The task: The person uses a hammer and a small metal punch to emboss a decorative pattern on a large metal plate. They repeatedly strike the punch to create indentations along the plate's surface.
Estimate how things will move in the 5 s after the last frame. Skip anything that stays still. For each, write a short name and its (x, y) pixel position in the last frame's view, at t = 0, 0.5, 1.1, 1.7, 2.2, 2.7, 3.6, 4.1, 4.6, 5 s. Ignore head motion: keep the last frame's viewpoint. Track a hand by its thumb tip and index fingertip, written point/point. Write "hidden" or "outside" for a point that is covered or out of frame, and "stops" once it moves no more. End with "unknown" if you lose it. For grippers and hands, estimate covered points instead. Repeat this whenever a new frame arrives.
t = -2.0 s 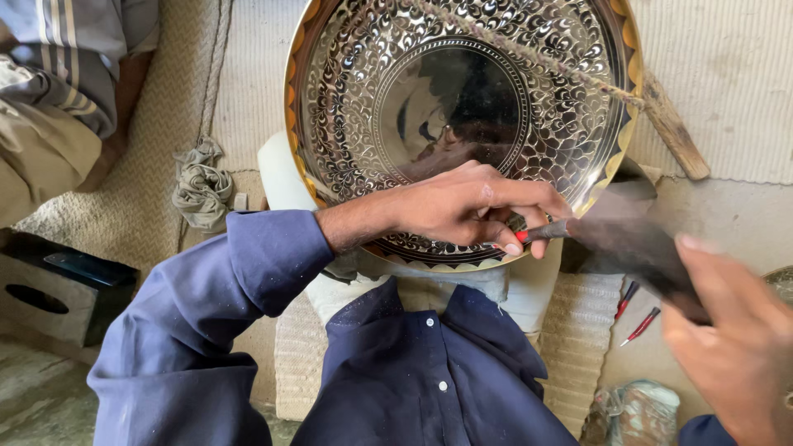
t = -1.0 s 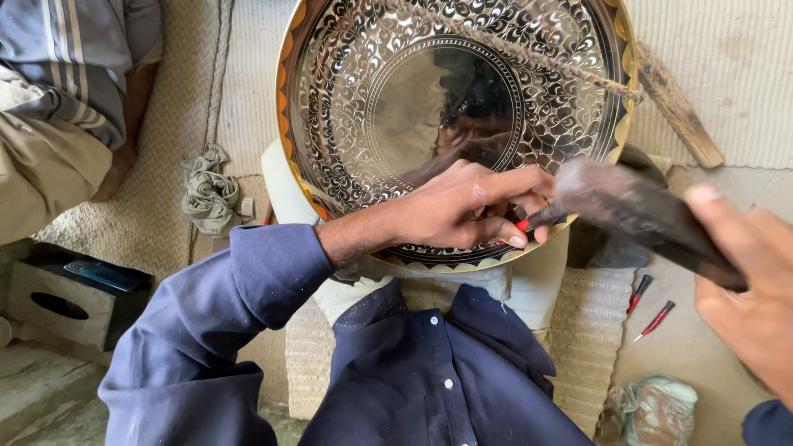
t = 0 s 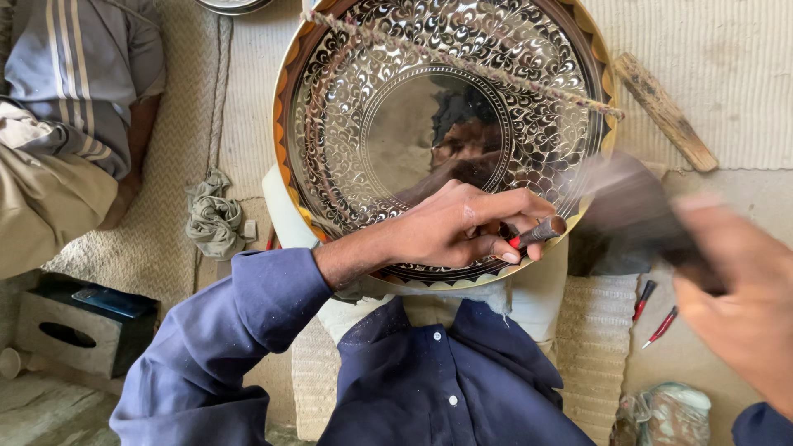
dark wooden mallet stick: (650, 223) (649, 218) (764, 169) (602, 203) (643, 178) (669, 161) (733, 242) (655, 158) (621, 173) (662, 145)
metal punch with red band: (537, 233) (532, 217) (530, 211) (525, 214) (525, 209) (526, 209) (527, 203) (522, 196) stops
left hand: (512, 253)/(552, 217) (523, 245)/(553, 195) (515, 239)/(542, 194) (519, 235)/(536, 193) (512, 233)/(535, 184) (510, 229)/(538, 186) (510, 224)/(537, 179) (520, 220)/(532, 170) (512, 221)/(526, 172) (508, 223)/(525, 174)
right hand: (672, 268)/(686, 206) (573, 262)/(626, 234) (672, 252)/(711, 219) (664, 249)/(692, 164) (668, 240)/(683, 161) (664, 245)/(682, 173) (699, 238)/(719, 228) (662, 229)/(684, 150) (678, 222)/(694, 136) (671, 224)/(691, 121)

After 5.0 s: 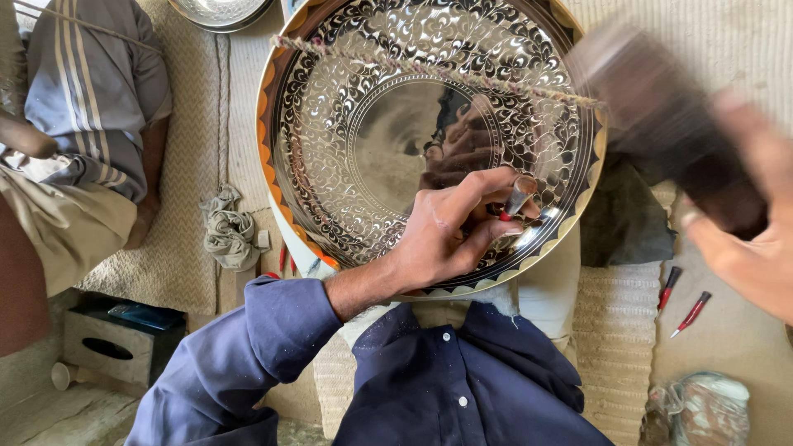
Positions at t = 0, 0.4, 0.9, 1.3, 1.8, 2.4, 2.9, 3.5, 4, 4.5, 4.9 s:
dark wooden mallet stick: (672, 130) (691, 113) (605, 181) (692, 117) (724, 100) (586, 158) (665, 104) (655, 125) (664, 148) (684, 259) (734, 360)
metal punch with red band: (515, 202) (516, 201) (511, 209) (505, 198) (500, 190) (499, 194) (504, 187) (509, 188) (492, 179) (527, 218) (537, 235)
left hand: (505, 226)/(517, 177) (498, 227)/(517, 178) (502, 225)/(510, 189) (501, 222)/(500, 173) (504, 213)/(496, 171) (501, 213)/(493, 174) (501, 207)/(505, 166) (503, 209)/(504, 169) (502, 203)/(500, 157) (514, 245)/(549, 191) (518, 255)/(563, 213)
right hand: (688, 214)/(701, 102) (691, 219)/(688, 117) (691, 215)/(634, 145) (713, 190)/(722, 152) (666, 170)/(684, 125) (669, 195)/(613, 115) (679, 193)/(667, 106) (714, 187)/(687, 112) (663, 223)/(707, 137) (595, 304)/(652, 275) (662, 319)/outside

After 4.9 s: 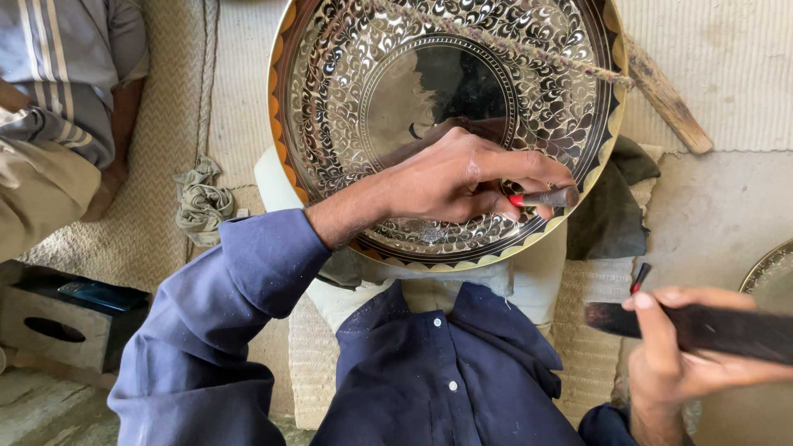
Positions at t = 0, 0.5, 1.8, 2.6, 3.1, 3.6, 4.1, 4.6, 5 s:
dark wooden mallet stick: (706, 330) (639, 233) (661, 222) (674, 213) (687, 254) (622, 235) (710, 228) (613, 231) (632, 229)
metal punch with red band: (543, 198) (540, 201) (543, 204) (543, 169) (519, 205) (518, 208) (520, 212) (512, 213) (521, 212)
left hand: (519, 221)/(573, 174) (517, 218)/(575, 180) (509, 207)/(575, 178) (525, 197)/(569, 136) (499, 230)/(548, 180) (497, 231)/(547, 184) (496, 228)/(546, 191) (500, 229)/(540, 193) (497, 229)/(550, 192)
right hand: (642, 295)/outside (646, 273)/(705, 234) (678, 276)/(740, 221) (634, 274)/(697, 238) (604, 286)/(677, 259) (639, 281)/(685, 261) (640, 268)/(724, 219) (648, 266)/(697, 223) (664, 262)/(689, 219)

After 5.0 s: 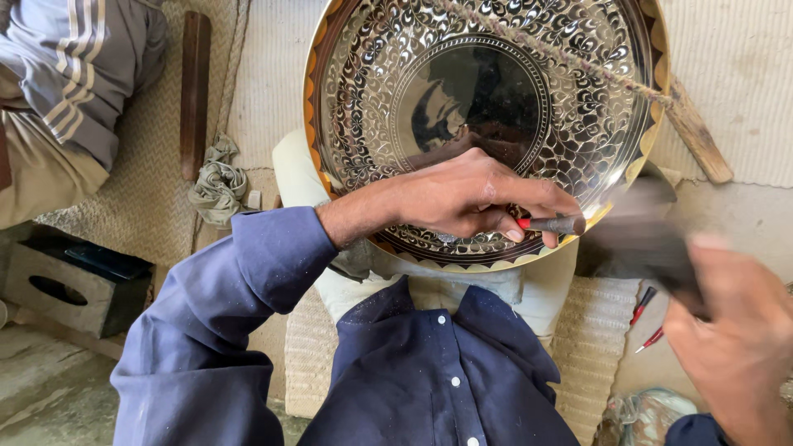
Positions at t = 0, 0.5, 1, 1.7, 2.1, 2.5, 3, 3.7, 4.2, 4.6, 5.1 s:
dark wooden mallet stick: (650, 251) (720, 250) (716, 250) (656, 255) (740, 268) (751, 251) (663, 244) (747, 243) (681, 243) (717, 256) (660, 246)
metal punch with red band: (550, 224) (553, 224) (554, 220) (562, 225) (564, 213) (566, 216) (565, 215) (566, 218) (564, 221) (529, 147) (450, 147)
left hand: (522, 239)/(584, 207) (524, 234)/(583, 204) (526, 237)/(587, 200) (522, 226)/(597, 210) (533, 230)/(593, 192) (539, 235)/(598, 195) (540, 231)/(593, 193) (535, 233)/(595, 197) (530, 230)/(594, 201) (525, 171)/(560, 136) (462, 180)/(454, 127)
right hand: (678, 287)/(711, 247) (674, 293)/(738, 241) (672, 290)/(720, 259) (695, 299)/(721, 280) (664, 292)/(725, 269) (666, 282)/(720, 251) (685, 294)/(738, 261) (681, 289)/(714, 275) (683, 302)/(704, 269) (640, 283)/(713, 258) (574, 266)/(618, 254)

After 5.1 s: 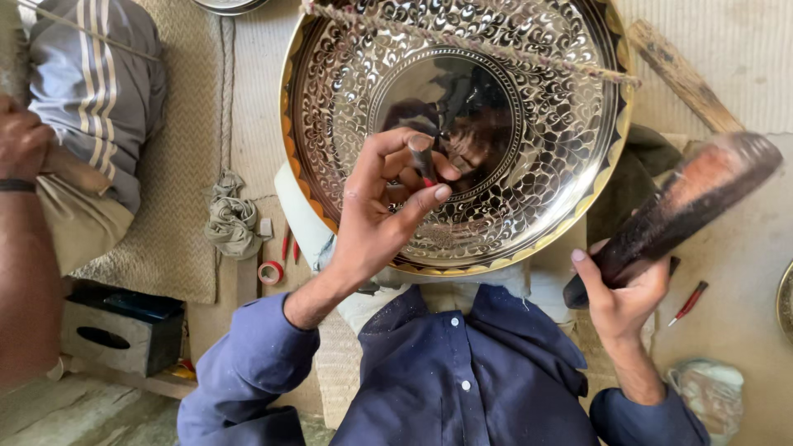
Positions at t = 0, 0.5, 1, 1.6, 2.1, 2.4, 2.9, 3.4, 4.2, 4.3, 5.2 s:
dark wooden mallet stick: (669, 219) (668, 224) (656, 190) (743, 184) (599, 139) (586, 160) (684, 153) (610, 162) (640, 119) (607, 149) (658, 126)
metal punch with red band: (424, 162) (447, 154) (470, 165) (474, 164) (476, 166) (476, 172) (482, 174) (475, 179) (473, 170) stops
left hand: (443, 191)/(424, 143) (464, 185)/(448, 135) (475, 190)/(470, 142) (474, 184)/(479, 141) (477, 189)/(485, 143) (473, 193)/(480, 146) (468, 196)/(476, 148) (472, 200)/(481, 149) (468, 193)/(467, 141) (467, 195)/(466, 147) (464, 196)/(465, 150)
right hand: (582, 252)/(627, 233) (585, 267)/(630, 259) (609, 248)/(675, 207) (651, 224)/(666, 201) (659, 206)/(618, 140) (663, 218)/(647, 148) (658, 221)/(649, 159) (666, 221)/(661, 169) (666, 202)/(660, 158) (663, 203)/(657, 161) (639, 198)/(640, 167)

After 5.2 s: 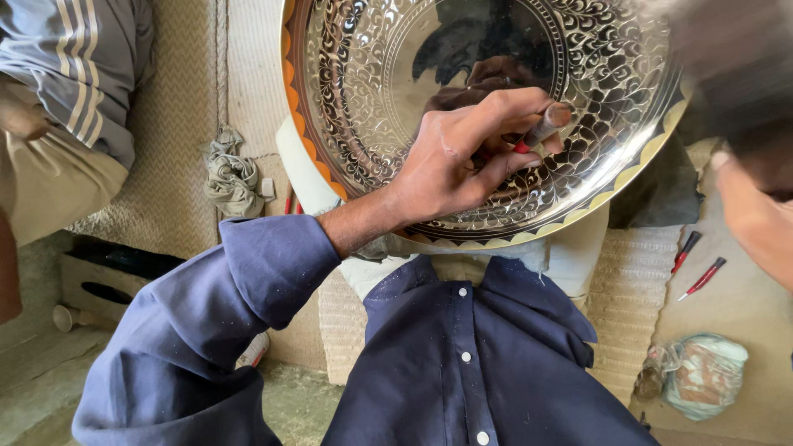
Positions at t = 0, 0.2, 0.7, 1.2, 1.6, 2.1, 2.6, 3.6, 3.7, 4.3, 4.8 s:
dark wooden mallet stick: (743, 81) (744, 85) (661, 110) (763, 78) (745, 71) (671, 113) (662, 104) outside outside (772, 167) outside
metal punch with red band: (543, 129) (544, 129) (535, 139) (541, 136) (542, 137) (524, 147) (525, 140) (590, 187) (590, 186) (590, 176) (590, 177)
left hand: (526, 157)/(542, 100) (523, 158)/(540, 101) (521, 158)/(545, 110) (520, 161)/(548, 106) (521, 163)/(541, 119) (519, 161)/(543, 110) (521, 159)/(534, 111) (567, 219)/(616, 164) (567, 222)/(613, 166) (572, 221)/(620, 141) (570, 220)/(617, 151)
right hand: (706, 165)/(712, 129) (711, 160)/(729, 118) (727, 168)/(741, 153) (736, 166)/(759, 173) (748, 164)/(758, 173) (758, 162)/(771, 161) (748, 152)/(769, 138) (724, 264)/(757, 266) (738, 264)/(767, 259) (783, 252)/outside (790, 244)/outside

